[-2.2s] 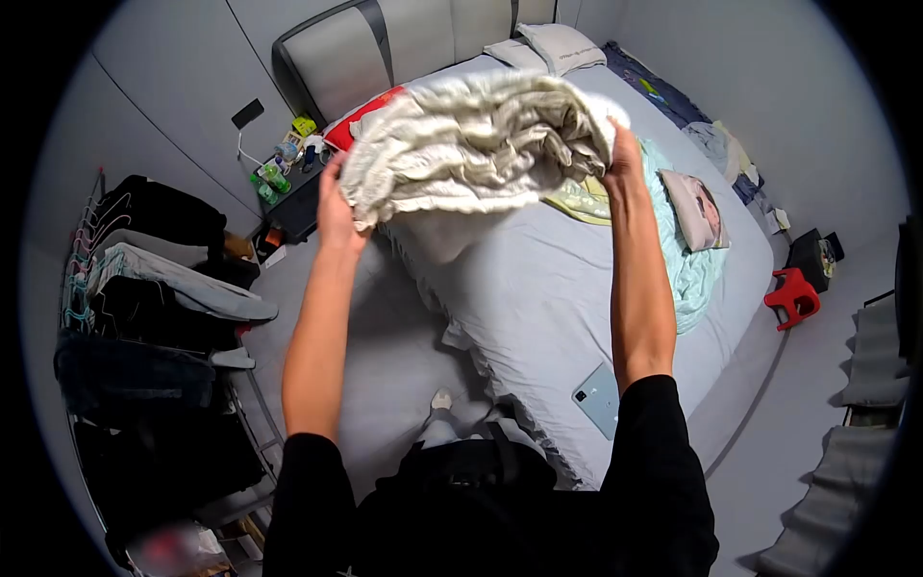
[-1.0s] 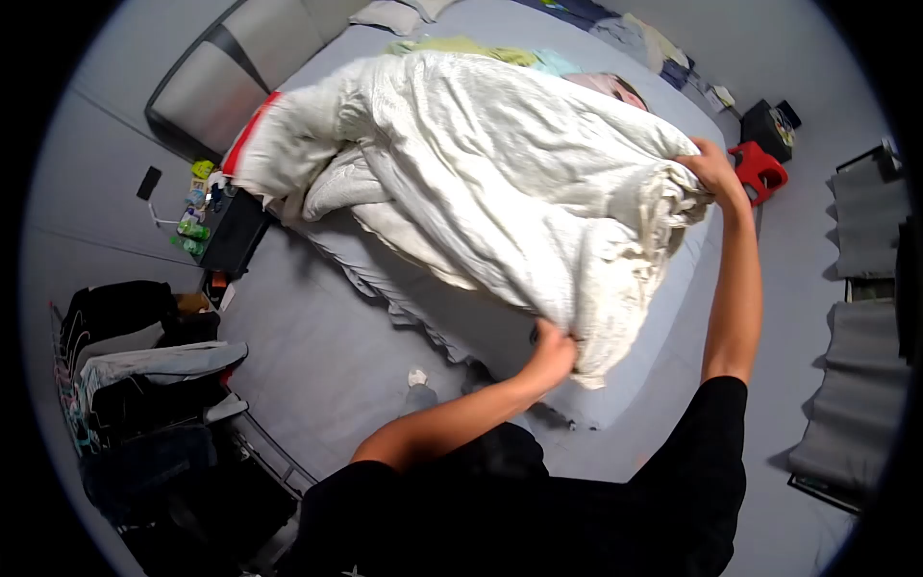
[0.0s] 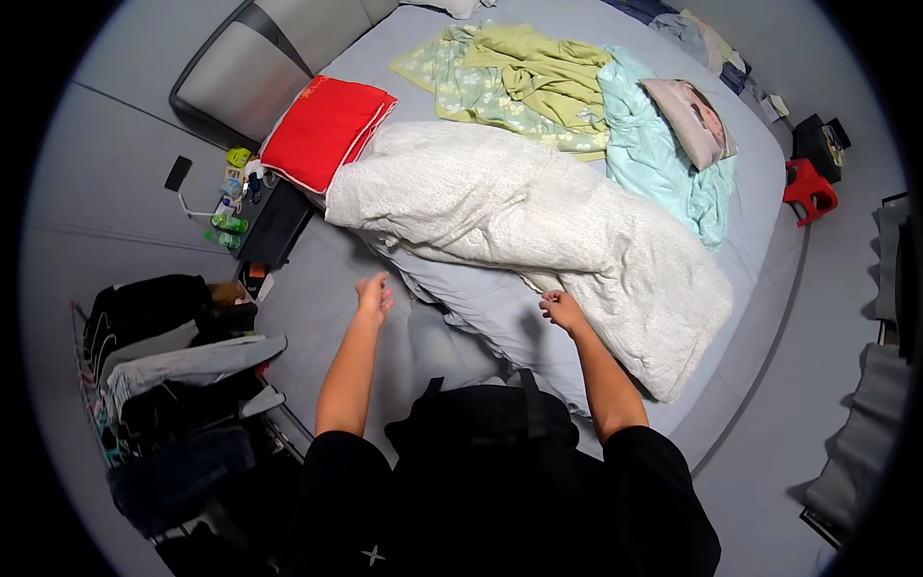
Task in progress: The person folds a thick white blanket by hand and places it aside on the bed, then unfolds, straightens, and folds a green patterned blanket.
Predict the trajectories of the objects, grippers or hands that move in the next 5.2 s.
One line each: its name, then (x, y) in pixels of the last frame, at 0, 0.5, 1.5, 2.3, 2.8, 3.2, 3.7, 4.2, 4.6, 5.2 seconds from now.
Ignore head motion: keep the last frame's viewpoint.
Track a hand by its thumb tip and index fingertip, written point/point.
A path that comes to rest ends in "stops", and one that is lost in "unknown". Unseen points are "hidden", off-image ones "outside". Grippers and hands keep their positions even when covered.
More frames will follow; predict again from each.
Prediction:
thick white blanket: (534, 231) (482, 189) (418, 118) (431, 56) (482, 132) (486, 143) (495, 141) (498, 146) (494, 173) (497, 156)
left hand: (386, 273)/(377, 275) (340, 202)/(348, 218) (383, 75)/(399, 76) (371, 121)/(373, 124) (364, 154)/(379, 143) (366, 147)/(372, 147) (367, 94)/(372, 100) (371, 100)/(372, 112) (351, 142)/(354, 134) (366, 133)/(374, 118)
right hand: (541, 305)/(542, 298) (426, 242)/(431, 254) (420, 75)/(419, 86) (431, 18)/(447, 24) (387, 165)/(402, 174) (355, 160)/(363, 162) (419, 236)/(416, 241) (473, 202)/(470, 195) (432, 243)/(432, 252) (430, 242)/(439, 252)

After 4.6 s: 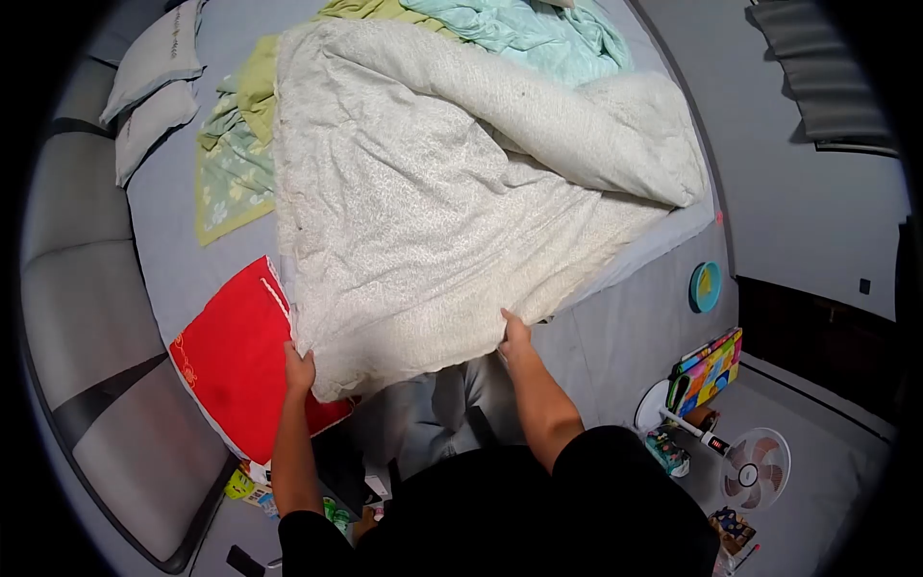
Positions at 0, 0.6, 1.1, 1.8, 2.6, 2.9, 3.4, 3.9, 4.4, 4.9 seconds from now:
thick white blanket: (461, 195) (453, 179) (468, 151) (479, 205) (417, 209) (459, 255) (447, 259) (426, 293) (475, 283) (403, 293)
left hand: (305, 352)/(294, 343) (316, 330)/(297, 309) (398, 262)/(369, 239) (279, 201)/(289, 195) (184, 271)/(188, 252) (327, 386)/(330, 377) (333, 386)/(327, 381) (377, 398)/(356, 384) (379, 387)/(333, 374) (198, 378)/(188, 358)
right hand: (505, 309)/(504, 313) (497, 310)/(505, 305) (553, 120)/(572, 75) (528, 278)/(533, 280) (607, 211)/(597, 197) (550, 302)/(533, 298) (550, 307)/(546, 310) (444, 365)/(451, 344) (408, 359)/(435, 313) (325, 468)/(314, 445)

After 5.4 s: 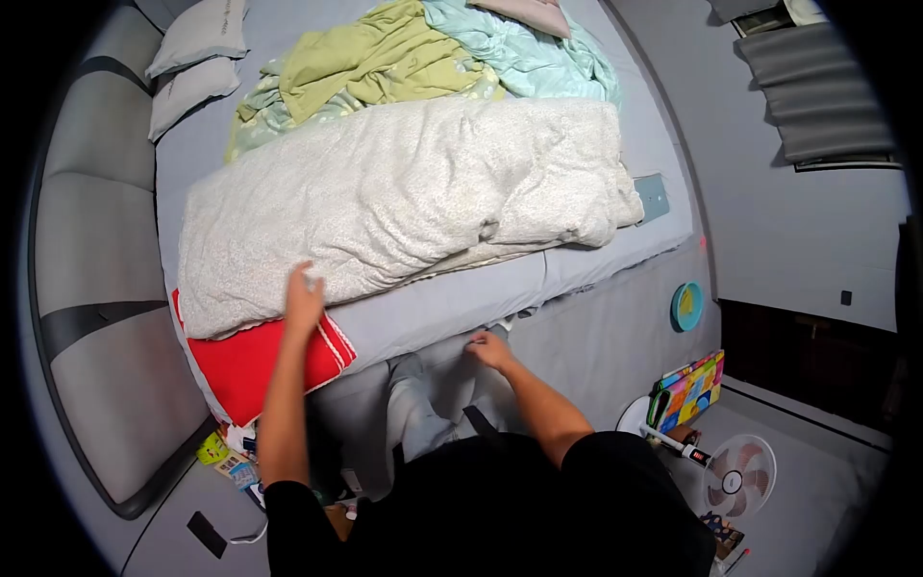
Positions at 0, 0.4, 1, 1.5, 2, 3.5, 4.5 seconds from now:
thick white blanket: (411, 202) (411, 202) (543, 172) (532, 166) (540, 140) (493, 184) (290, 228)
left hand: (319, 279)/(309, 263) (510, 258)/(500, 259) (536, 219)/(529, 225) (564, 266)/(543, 244) (559, 201)/(538, 195) (567, 227)/(554, 198) (236, 289)/(244, 305)
right hand: (468, 347)/(472, 339) (595, 241)/(591, 248) (643, 210)/(643, 212) (630, 200)/(623, 201) (603, 185)/(587, 174) (607, 155)/(586, 142) (417, 217)/(429, 220)

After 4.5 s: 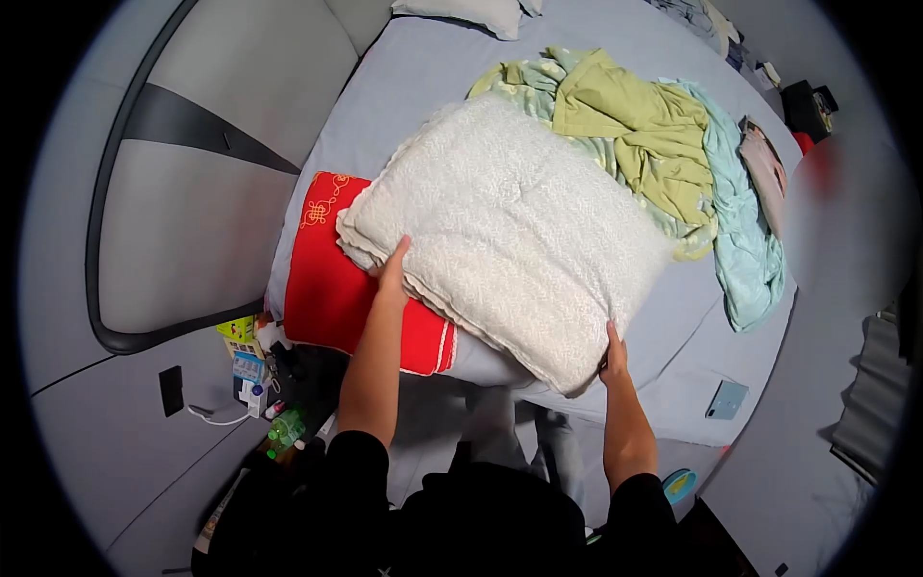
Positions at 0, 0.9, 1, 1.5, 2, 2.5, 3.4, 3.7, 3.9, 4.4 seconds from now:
thick white blanket: (505, 238) (554, 276) (559, 302) (569, 299) (399, 221) (377, 234) (358, 228) stops
left hand: (406, 242)/(392, 253) (537, 331)/(513, 307) (556, 378)/(532, 350) (572, 444)/(569, 403) (185, 171)/(152, 135) (321, 349)/(304, 307) (551, 460)/(551, 441) (579, 461)/(578, 441) (582, 449)/(579, 427) (568, 341)/(558, 315)
right hand: (609, 324)/(606, 323) (627, 376)/(613, 365) (624, 398)/(608, 385) (620, 454)/(606, 430) (331, 426)/(333, 406) (429, 403)/(426, 399) (552, 434)/(545, 437) (591, 432)/(586, 430) (594, 429)/(589, 427) (598, 349)/(591, 348)

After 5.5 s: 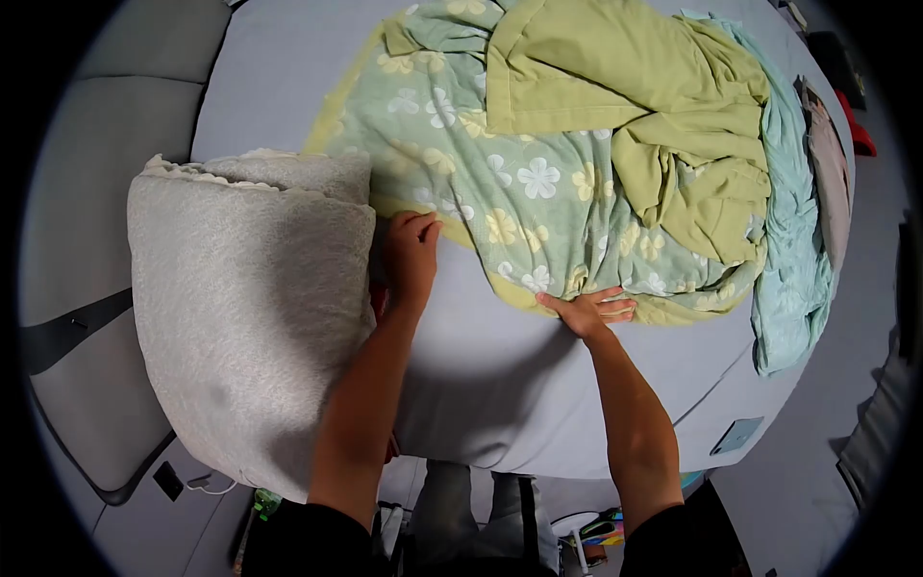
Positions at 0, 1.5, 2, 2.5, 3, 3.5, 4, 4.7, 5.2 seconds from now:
green floral blanket: (570, 151) (570, 151) (570, 151) (570, 151) (570, 151) (570, 151) (570, 151) (570, 151) (608, 149)
left hand: (438, 225)/(432, 217) (535, 358)/(535, 355) (489, 400)/(486, 392) (587, 480)/(589, 471) (594, 516)/(597, 515) (680, 442)/(681, 432) (631, 485)/(638, 479) (621, 429)/(628, 420) (575, 343)/(559, 341)
right hand: (538, 296)/(619, 292) (591, 490)/(592, 483) (515, 503)/(517, 494) (508, 525)/(509, 517) (536, 520)/(539, 512) (561, 520)/(562, 513) (541, 516)/(540, 509) (552, 488)/(555, 481) (564, 476)/(572, 460)

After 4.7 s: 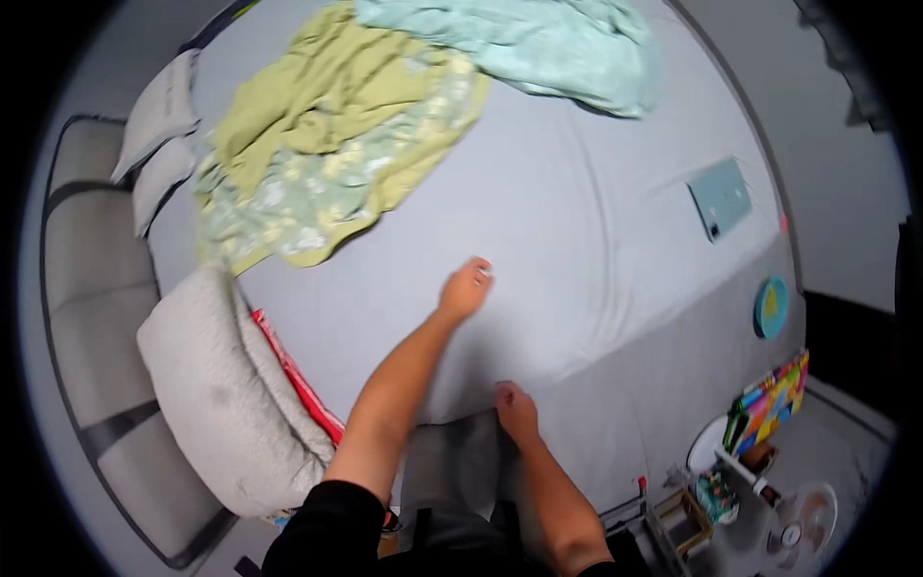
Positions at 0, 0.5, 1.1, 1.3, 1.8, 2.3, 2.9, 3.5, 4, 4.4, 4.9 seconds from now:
green floral blanket: (332, 137) (324, 140) (285, 216) (342, 244) (358, 257) (360, 280) (368, 379) (391, 331) (279, 92) (365, 240) (294, 341)
left hand: (488, 283)/(486, 270) (319, 243)/(319, 252) outside outside (388, 539)/(423, 519) (471, 502)/(472, 478) unknown
right hand: (498, 396)/(499, 387) (424, 354)/(429, 337) (508, 390)/(451, 366) (673, 382)/(517, 369) (446, 540)/(424, 523) (503, 551)/(482, 530) (531, 558)/(437, 526) (435, 427)/(433, 415) unknown

